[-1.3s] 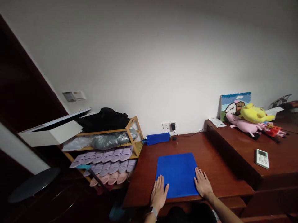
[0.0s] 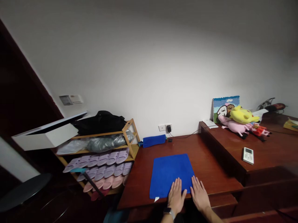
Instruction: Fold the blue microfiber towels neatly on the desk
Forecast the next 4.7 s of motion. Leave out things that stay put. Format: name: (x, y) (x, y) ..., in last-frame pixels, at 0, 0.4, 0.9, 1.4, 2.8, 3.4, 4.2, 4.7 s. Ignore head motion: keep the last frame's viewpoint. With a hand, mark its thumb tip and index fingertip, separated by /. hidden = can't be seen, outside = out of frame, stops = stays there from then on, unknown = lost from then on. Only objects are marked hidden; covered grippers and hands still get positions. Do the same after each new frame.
left hand: (184, 190)/(181, 179) (157, 199)/(154, 187) (156, 199)/(153, 186) (185, 179)/(182, 169) (158, 182)/(155, 174) (185, 171)/(183, 163) (162, 173)/(157, 167) (163, 172)/(158, 165)
right hand: (191, 188)/(190, 178) (191, 188)/(192, 179) (189, 177)/(190, 170) (189, 178)/(190, 170) (188, 171)/(189, 164) (188, 171)/(188, 164) (187, 166)/(188, 160) (186, 164)/(187, 159)

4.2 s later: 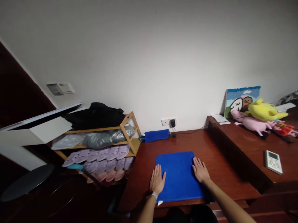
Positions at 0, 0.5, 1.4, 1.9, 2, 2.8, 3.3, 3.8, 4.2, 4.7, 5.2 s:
left hand: (165, 172)/(160, 165) (167, 171)/(161, 163) (165, 168)/(160, 161) (165, 168)/(160, 161) (165, 168)/(160, 161) (168, 159)/(165, 154) (148, 178)/(147, 171) (154, 196)/(156, 186) (193, 187)/(191, 175) (166, 193)/(162, 181) (163, 195)/(159, 183)
right hand: (193, 165)/(194, 158) (192, 163)/(193, 157) (192, 164)/(193, 157) (190, 158)/(191, 152) (190, 158)/(191, 152) (190, 158)/(191, 152) (191, 159)/(192, 153) (196, 183)/(197, 173) (197, 183)/(197, 173) (197, 183)/(197, 173) (198, 190)/(198, 178)

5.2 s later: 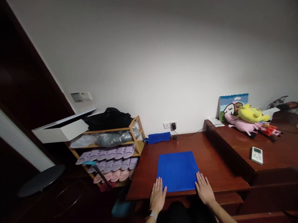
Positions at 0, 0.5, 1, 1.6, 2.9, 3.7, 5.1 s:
left hand: (165, 187)/(162, 178) (166, 186)/(163, 177) (192, 181)/(190, 171) (166, 182)/(162, 173) (165, 172)/(161, 165) (183, 167)/(181, 159) (175, 161)/(172, 155)
right hand: (196, 183)/(196, 174) (195, 183)/(196, 174) (196, 184)/(195, 175) (195, 178)/(196, 170) (193, 171)/(194, 164) (192, 165)/(192, 159) (189, 157)/(190, 152)

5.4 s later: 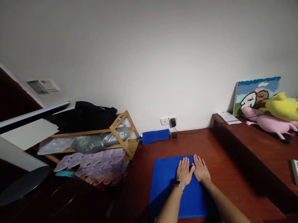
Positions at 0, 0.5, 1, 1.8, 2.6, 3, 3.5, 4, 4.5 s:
blue microfiber towel: (177, 185) (177, 185) (178, 185) (200, 178) (203, 149) (203, 142) stops
blue microfiber towel: (156, 136) (156, 136) (156, 136) (156, 136) (156, 136) (156, 136) (156, 136) (155, 138) (163, 171)
left hand: (192, 166)/(188, 157) (149, 178)/(145, 170) (141, 184)/(140, 176) (141, 184)/(140, 176) (141, 184)/(139, 176) (140, 185)/(139, 176) stops

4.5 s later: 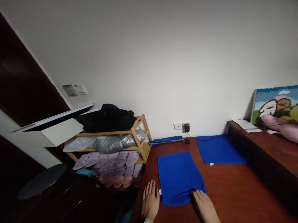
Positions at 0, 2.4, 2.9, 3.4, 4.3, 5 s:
blue microfiber towel: (179, 177) outside outside outside (203, 199) (202, 203)
right hand: (199, 199)/(190, 192) outside unknown

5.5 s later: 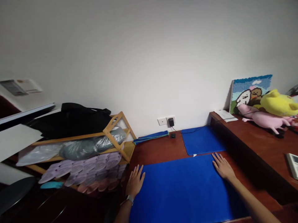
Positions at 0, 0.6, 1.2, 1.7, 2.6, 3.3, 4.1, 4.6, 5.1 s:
right hand: (213, 161)/(212, 154) (196, 163)/(195, 156) (191, 166)/(191, 157) (215, 161)/(215, 154) (168, 174)/(169, 164) (216, 161)/(217, 154) (177, 172)/(176, 162) (215, 161)/(213, 154) (178, 168)/(178, 159)

